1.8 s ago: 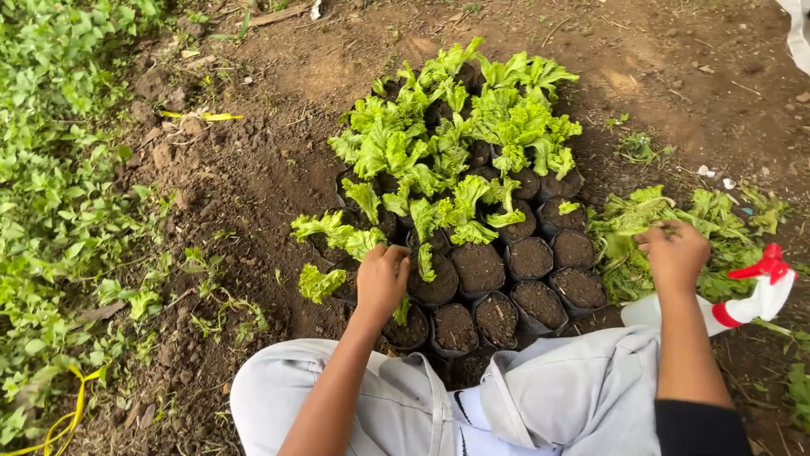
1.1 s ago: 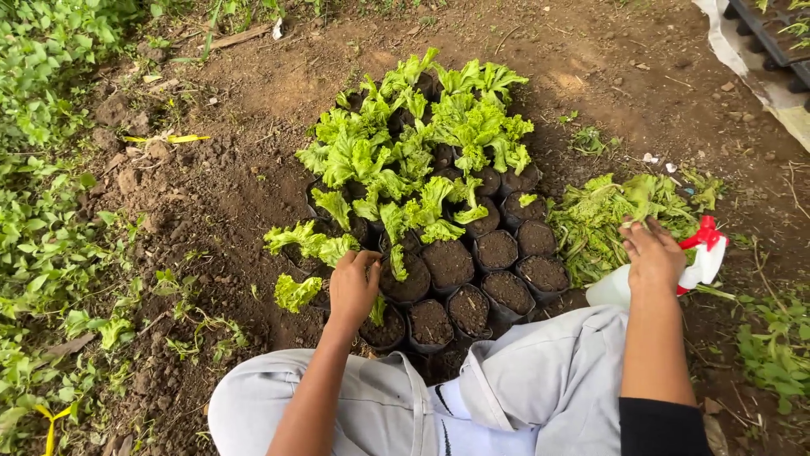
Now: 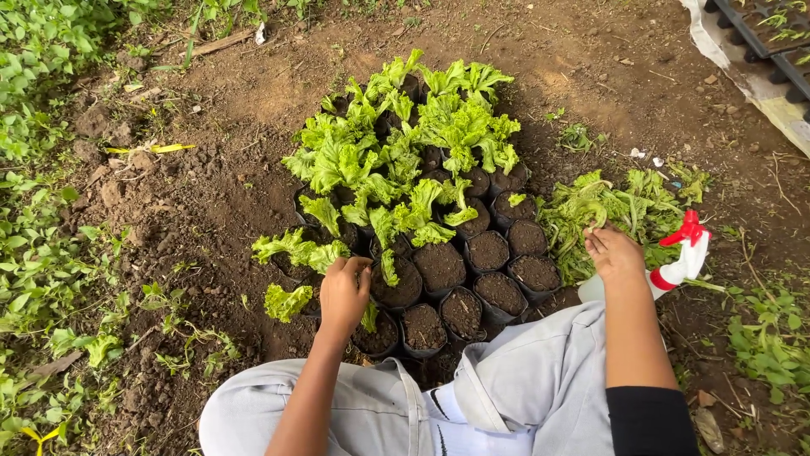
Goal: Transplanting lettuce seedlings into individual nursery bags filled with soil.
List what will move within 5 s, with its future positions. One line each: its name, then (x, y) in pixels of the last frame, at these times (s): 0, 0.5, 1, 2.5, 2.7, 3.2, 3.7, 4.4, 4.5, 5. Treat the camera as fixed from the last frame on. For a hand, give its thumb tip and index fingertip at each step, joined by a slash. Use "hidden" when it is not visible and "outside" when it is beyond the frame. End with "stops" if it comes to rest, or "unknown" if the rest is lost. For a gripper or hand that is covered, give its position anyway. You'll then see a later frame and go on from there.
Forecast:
small wilted lettuce seedling: (589, 210) (535, 170) (399, 256) (418, 258) stops
left hand: (365, 269)/(368, 266) (411, 277)/(419, 274) (420, 252)/(417, 283) (403, 273)/(400, 266) (398, 274)/(397, 265) (404, 279)/(410, 271) (386, 275)/(394, 254) (383, 269)/(390, 250) (384, 269)/(389, 250) (397, 265)/(391, 239)
right hand: (593, 230)/(599, 223) (537, 217)/(532, 221) (433, 280)/(427, 274) (444, 268)/(444, 260) (449, 273)/(438, 254) (453, 265)/(439, 254) (461, 270)/(449, 262) (451, 267)/(435, 254) (448, 266)/(431, 254) (582, 232)/(589, 243)

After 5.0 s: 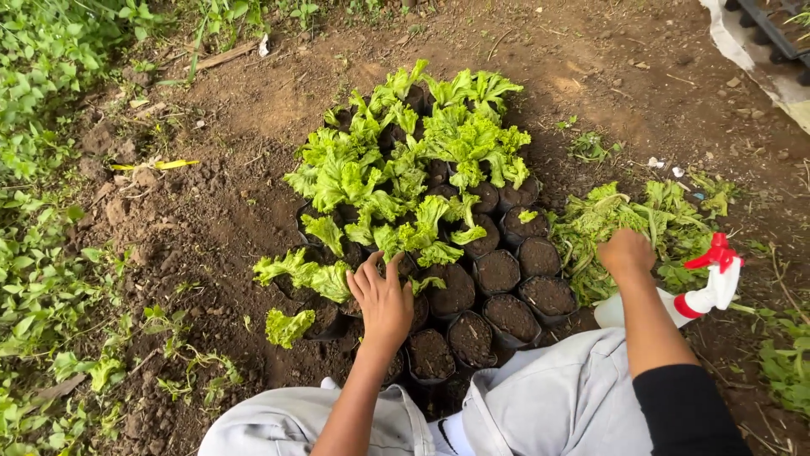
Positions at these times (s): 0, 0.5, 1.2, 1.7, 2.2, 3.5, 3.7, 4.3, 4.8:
large leafy lettuce seedling: hidden hidden hidden hidden hidden (636, 204) (649, 191) (675, 203) (659, 200)
left hand: (406, 284)/(400, 258) (408, 279)/(398, 255) (409, 283)/(400, 256) (411, 282)/(404, 259) (410, 282)/(403, 256) (410, 280)/(406, 263) (433, 285)/(428, 269) (434, 284)/(426, 278) (437, 284)/(429, 280)
right hand: (601, 246)/(609, 257) (616, 247)/(618, 248) (650, 226)/(652, 217) (606, 264)/(615, 272) (623, 229)/(630, 225) (652, 225)/(650, 234) (622, 222)/(622, 215) (626, 220)/(638, 223) (596, 219)/(603, 205)

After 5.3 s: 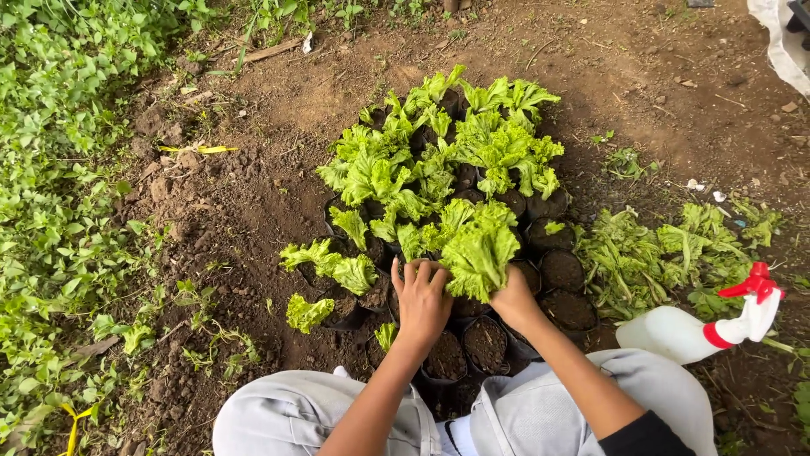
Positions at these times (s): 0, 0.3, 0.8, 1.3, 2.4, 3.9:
large leafy lettuce seedling: (481, 251) (613, 211) (571, 216) (483, 266) (460, 277) (472, 284)
left hand: (446, 288)/(447, 281) (448, 282)/(444, 267) (454, 309)/(452, 300) (454, 314)/(446, 302) (447, 325)/(434, 319) (426, 289)/(443, 275)
right hand: (484, 263)/(499, 245) (588, 235)/(610, 223) (564, 243)/(551, 240) (473, 291)/(473, 290) (455, 303)/(470, 277) (656, 264)/(661, 267)

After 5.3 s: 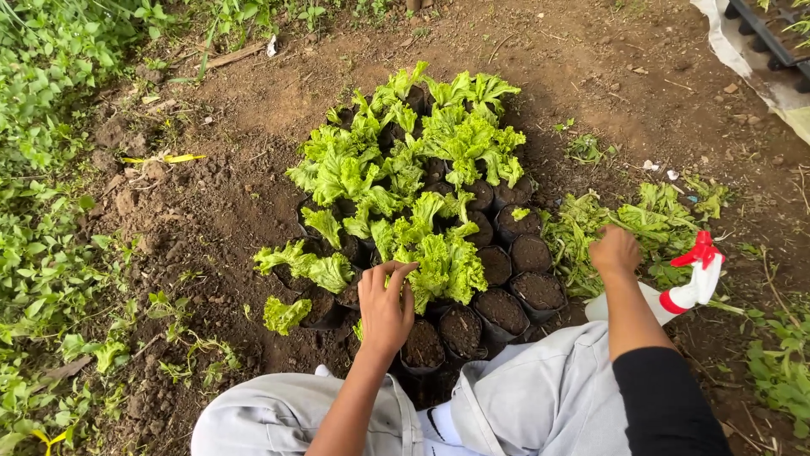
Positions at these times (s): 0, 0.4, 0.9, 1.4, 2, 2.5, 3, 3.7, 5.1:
small lettuce seedling: hidden hidden hidden hidden hidden (535, 230) (519, 229) (494, 250) (491, 249)
left hand: (402, 283)/(415, 268) (404, 278)/(412, 260) (405, 280)/(413, 260) (401, 278)/(409, 258) (394, 283)/(402, 264) (516, 322)/(525, 307) (517, 279)/(490, 262) (518, 304)/(483, 276) (515, 304)/(482, 273)
right hand: (593, 245)/(601, 236) (620, 222)/(618, 225) (603, 242)/(602, 245) (596, 225)/(598, 221) (617, 225)/(620, 219) (542, 239)/(544, 238) (520, 247)/(522, 244) (493, 267)/(495, 265) (504, 263)/(508, 263)

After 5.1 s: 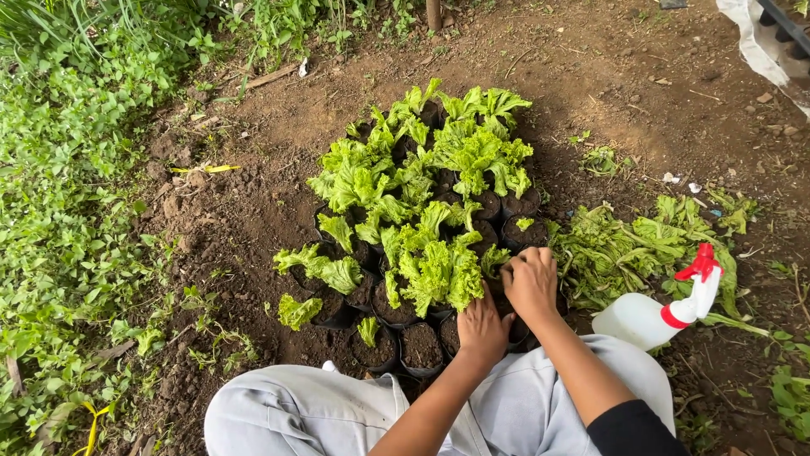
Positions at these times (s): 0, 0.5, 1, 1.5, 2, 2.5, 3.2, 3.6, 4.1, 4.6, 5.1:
small lettuce seedling: (494, 260) (494, 258) (493, 258) (509, 251) (497, 253) (494, 258) stops
left hand: (515, 314)/(485, 282) (515, 312)/(489, 282) (514, 315)/(488, 283) (520, 299)/(495, 272) (516, 295)/(490, 273) (524, 314)/(489, 284) (515, 316)/(482, 280) (517, 315)/(485, 282) (527, 317)/(493, 290) (522, 334)/(506, 288) (461, 350)/(465, 325)
right hand: (507, 273)/(511, 274) (511, 276)/(512, 273) (495, 278)/(500, 279) (507, 261)/(507, 259) (501, 270)/(501, 267) (501, 280)/(498, 274) (496, 278)/(497, 269) (510, 277)/(500, 268) (519, 277)/(505, 264) (526, 259)/(515, 248) (595, 265)/(596, 256)

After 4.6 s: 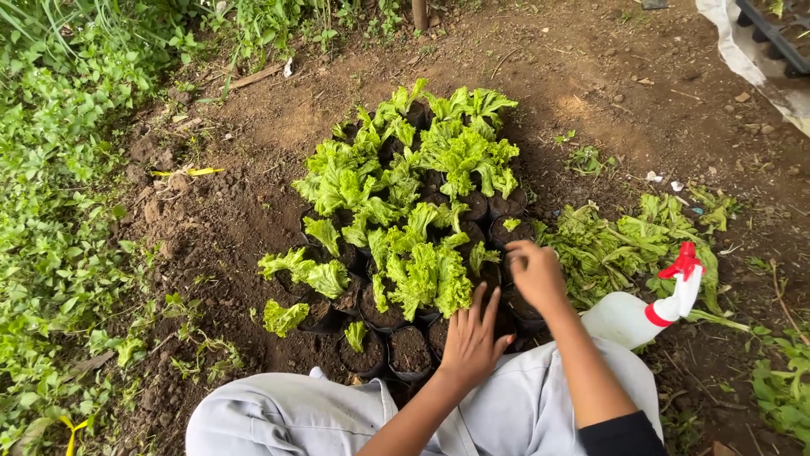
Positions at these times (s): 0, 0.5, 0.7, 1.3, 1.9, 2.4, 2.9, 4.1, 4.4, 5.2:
tiny lettuce seedling: hidden hidden hidden hidden (537, 246) (536, 235) (518, 242) stops
left hand: (513, 335)/(495, 289) (452, 353)/(455, 328) (454, 356)/(458, 332) (451, 359)/(457, 334) (513, 299)/(515, 284) (527, 274)/(510, 270) (525, 282)/(506, 271) (527, 285)/(510, 272) (524, 286)/(510, 264) (487, 358)/(494, 326)
right hand: (516, 260)/(505, 248) (584, 264)/(585, 255) (584, 255)/(587, 255) (590, 251)/(595, 256) (537, 249)/(541, 254) (534, 256)/(541, 256) (523, 265)/(527, 264) (527, 271)/(529, 269) (523, 265)/(526, 265) (585, 260)/(585, 262)

